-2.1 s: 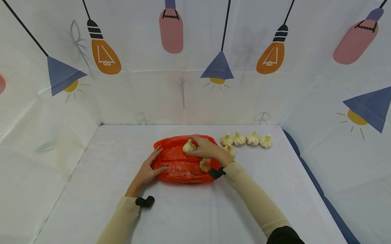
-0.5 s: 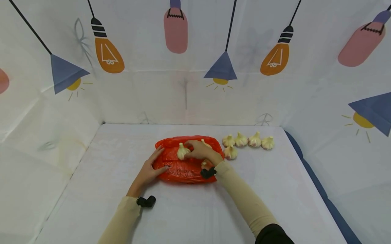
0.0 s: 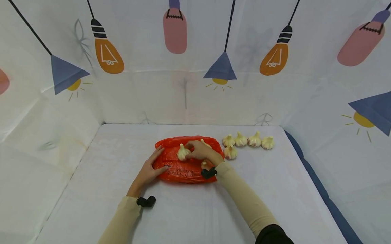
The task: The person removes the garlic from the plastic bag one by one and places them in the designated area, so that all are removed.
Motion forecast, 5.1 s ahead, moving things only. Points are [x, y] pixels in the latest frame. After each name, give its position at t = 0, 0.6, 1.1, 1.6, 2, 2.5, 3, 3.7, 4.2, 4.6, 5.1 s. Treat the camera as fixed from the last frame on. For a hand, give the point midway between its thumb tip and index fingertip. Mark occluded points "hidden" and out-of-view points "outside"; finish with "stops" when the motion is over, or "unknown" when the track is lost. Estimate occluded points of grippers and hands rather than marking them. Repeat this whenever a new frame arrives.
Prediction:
white garlic bulb: [183, 153] [183, 152] [184, 148] [191, 143] [205, 144] [228, 141] [243, 143] [245, 152] stops
right hand: [184, 154] [184, 153] [186, 149] [194, 144] [209, 146] [233, 143] [249, 146] [250, 153] stops

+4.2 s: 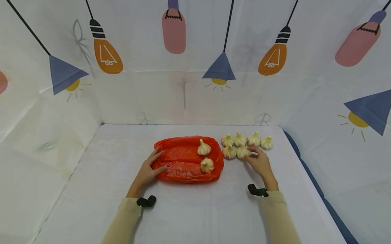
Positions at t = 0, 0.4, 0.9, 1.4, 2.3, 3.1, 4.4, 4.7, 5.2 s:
white garlic bulb: [204, 148] [204, 148] [204, 148] [204, 148] [204, 148] [198, 151] [184, 151] stops
right hand: [248, 153] [248, 153] [249, 152] [246, 149] [209, 139] [196, 148] [186, 151] stops

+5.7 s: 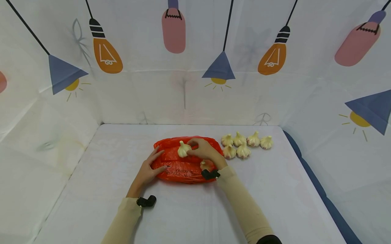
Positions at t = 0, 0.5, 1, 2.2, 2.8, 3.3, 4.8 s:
white garlic bulb: [184, 150] [189, 146] [209, 141] [249, 142] [258, 147] [259, 151] [257, 151]
right hand: [186, 150] [192, 146] [214, 142] [256, 144] [266, 150] [266, 152] [264, 148]

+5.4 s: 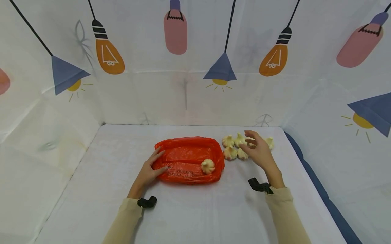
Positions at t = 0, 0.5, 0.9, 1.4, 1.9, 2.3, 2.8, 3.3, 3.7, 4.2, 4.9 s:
off-white garlic bulb: [208, 166] [208, 166] [208, 166] [208, 166] [208, 166] [201, 167] [190, 167] [188, 167] [188, 167] [188, 166] [186, 169]
right hand: [244, 139] [213, 135] [200, 142] [205, 153] [206, 161] [201, 163] [189, 163] [186, 166] stops

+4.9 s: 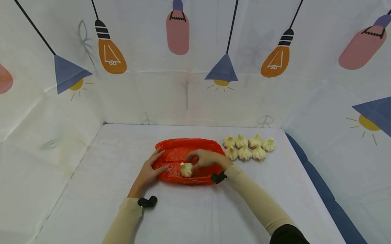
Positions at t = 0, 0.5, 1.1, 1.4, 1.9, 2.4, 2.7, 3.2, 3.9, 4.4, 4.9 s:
off-white garlic bulb: [186, 169] [186, 170] [188, 166] [188, 162] [194, 152] [197, 163] [196, 162] [194, 163] [188, 164] [188, 166] [189, 161]
right hand: [187, 168] [187, 170] [188, 166] [189, 162] [197, 153] [198, 160] [199, 160] [194, 162] [189, 166] [189, 168] [191, 163]

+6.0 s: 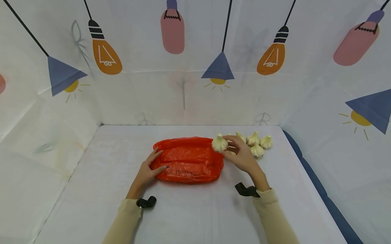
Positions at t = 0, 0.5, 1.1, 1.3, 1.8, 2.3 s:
off-white garlic bulb: [219, 144] [241, 142] [264, 145] [269, 146] [276, 150] [273, 154]
right hand: [223, 146] [246, 145] [270, 149] [275, 150] [281, 153] [278, 156]

